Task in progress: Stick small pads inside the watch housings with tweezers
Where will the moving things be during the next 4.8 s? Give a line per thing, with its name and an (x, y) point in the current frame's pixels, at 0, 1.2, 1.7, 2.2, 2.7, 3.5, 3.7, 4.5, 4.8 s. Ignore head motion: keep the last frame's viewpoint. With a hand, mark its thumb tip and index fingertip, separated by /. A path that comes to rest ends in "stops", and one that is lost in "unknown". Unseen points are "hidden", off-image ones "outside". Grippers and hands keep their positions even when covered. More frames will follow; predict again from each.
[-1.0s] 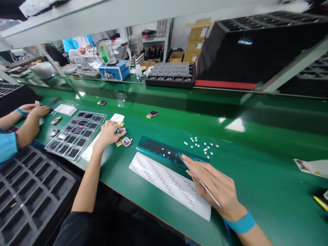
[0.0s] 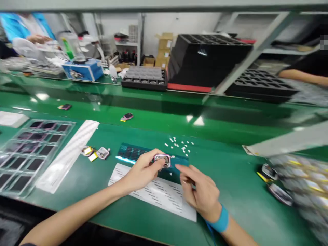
metal tweezers: hidden (186, 187) (179, 196) (179, 192) (171, 194) (177, 193) (176, 200) (187, 169) (191, 169)
purple watch housing with yellow battery: (162, 161) (160, 171) (160, 175) (160, 172) (159, 174) (159, 174) (159, 174) (161, 177) (162, 174)
left hand: (167, 159)/(166, 164) (162, 170)/(167, 169) (164, 173)/(169, 174) (162, 171)/(162, 167) (161, 171)/(160, 171) (159, 169)/(158, 170) (159, 169)/(159, 172) (162, 178)/(163, 177) (163, 175)/(164, 169)
right hand: (182, 174)/(172, 164) (171, 170)/(169, 169) (175, 173)/(166, 166) (178, 172)/(167, 165) (175, 175)/(162, 167) (170, 173)/(163, 169) (173, 177)/(161, 170) (164, 174)/(165, 176) (167, 170)/(167, 173)

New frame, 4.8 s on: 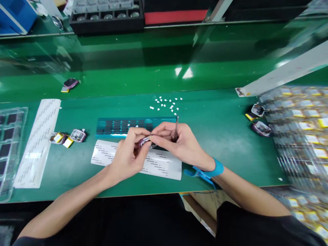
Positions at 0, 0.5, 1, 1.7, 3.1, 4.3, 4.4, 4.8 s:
metal tweezers: (176, 128) (203, 144) (191, 145) (196, 118) (173, 120) (188, 128) (180, 127) (171, 166)
purple watch housing with yellow battery: (146, 142) (160, 151) (161, 150) (148, 137) (136, 127) (123, 113) (127, 116) (135, 127)
left hand: (148, 143)/(147, 137) (161, 151)/(162, 150) (160, 149)/(159, 150) (156, 142)/(155, 128) (137, 124)/(138, 123) (124, 118)/(129, 118) (130, 120)/(132, 123) (140, 127)/(133, 131)
right hand: (148, 139)/(152, 140) (187, 140)/(182, 141) (180, 143)/(173, 148) (180, 115)/(168, 127) (162, 122)/(157, 130) (172, 120)/(163, 111) (170, 124)/(162, 115) (155, 151)/(149, 149)

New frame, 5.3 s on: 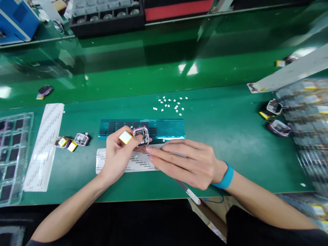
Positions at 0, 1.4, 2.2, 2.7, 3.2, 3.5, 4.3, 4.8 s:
metal tweezers: (177, 180) hidden (183, 174) (188, 164) (193, 155) (176, 144) (170, 155) (171, 153)
purple watch housing with yellow battery: (141, 135) (106, 116) (91, 93) stops
purple watch housing with yellow battery: (63, 142) (63, 142) (66, 145) (52, 143) (131, 121) (152, 141) (150, 145) (152, 150)
left hand: (145, 134)/(135, 141) (125, 110)/(121, 103) (60, 152)/(65, 141) (43, 148)/(53, 141) (136, 118)/(134, 115) (156, 143)/(160, 132) (153, 144)/(163, 138) (156, 146)/(165, 145)
right hand: (159, 164)/(151, 160) (173, 147)/(152, 162) (168, 150)/(151, 164) (170, 148)/(156, 155) (177, 142)/(164, 143) (170, 143)/(163, 140) (160, 148)/(156, 145) (167, 141)/(158, 142)

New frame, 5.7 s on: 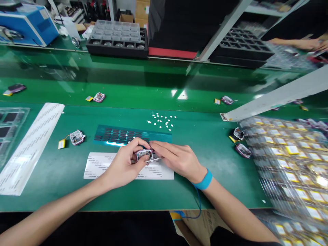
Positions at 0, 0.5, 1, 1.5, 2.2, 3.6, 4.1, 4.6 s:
metal tweezers: (156, 159) (155, 164) (154, 168) (155, 170) (158, 176) (183, 137) (178, 141) (173, 146)
purple watch housing with yellow battery: (145, 156) (144, 154) (144, 156) (143, 155) (145, 156) (152, 171) (150, 169) (150, 169)
left hand: (151, 156)/(149, 150) (152, 156)/(144, 153) (145, 154)/(143, 157) (146, 155)/(146, 156) (147, 155)/(147, 157) (159, 174)/(159, 168) (155, 171)/(156, 171) (154, 170)/(156, 171)
right hand: (161, 149)/(147, 144) (162, 154)/(148, 147) (160, 155)/(148, 146) (163, 157)/(150, 153) (161, 160)/(151, 156) (177, 136)/(167, 148) (171, 132)/(168, 148) (163, 146)/(166, 154)

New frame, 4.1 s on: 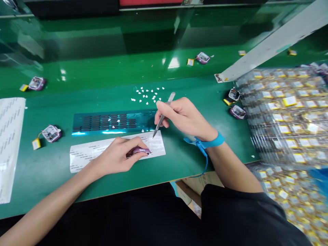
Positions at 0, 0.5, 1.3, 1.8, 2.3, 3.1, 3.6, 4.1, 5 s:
metal tweezers: (163, 115) (159, 122) (161, 104) (157, 119) (155, 120) (154, 120) (177, 99) (154, 111) (161, 116)
purple watch housing with yellow battery: (139, 151) (140, 151) (140, 150) (138, 146) (139, 147) (139, 148) (135, 139) (123, 125) (55, 99)
small white pad: hidden hidden (141, 123) (133, 146) hidden hidden hidden hidden hidden
left hand: (144, 152)/(146, 151) (144, 151)/(146, 151) (144, 149)/(145, 149) (144, 154)/(146, 141) (144, 156)/(147, 146) (143, 156)/(149, 146) (132, 138)/(140, 133) (120, 122)/(124, 122) (74, 106)/(82, 109)
right hand: (152, 106)/(155, 125) (148, 125)/(153, 132) (156, 98)/(154, 110) (150, 117)/(148, 131) (146, 119)/(147, 132) (144, 119)/(147, 131) (163, 100)/(156, 111) (144, 115)/(143, 124) (150, 115)/(141, 112)

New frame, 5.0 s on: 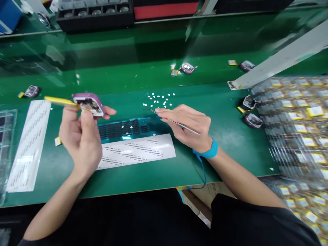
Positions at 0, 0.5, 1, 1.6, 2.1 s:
metal tweezers: (175, 122) (167, 155) (162, 159) (163, 150) (165, 151)
purple watch housing with yellow battery: (89, 105) (127, 120) (129, 124) (132, 124) (123, 116)
left hand: (101, 110)/(107, 113) (131, 121)/(125, 124) (133, 125)/(123, 132) (138, 124)/(131, 127) (127, 114)/(117, 105)
right hand: (164, 121)/(157, 118) (158, 148)/(147, 143) (154, 148)/(143, 145) (153, 144)/(141, 141) (156, 145)/(144, 141)

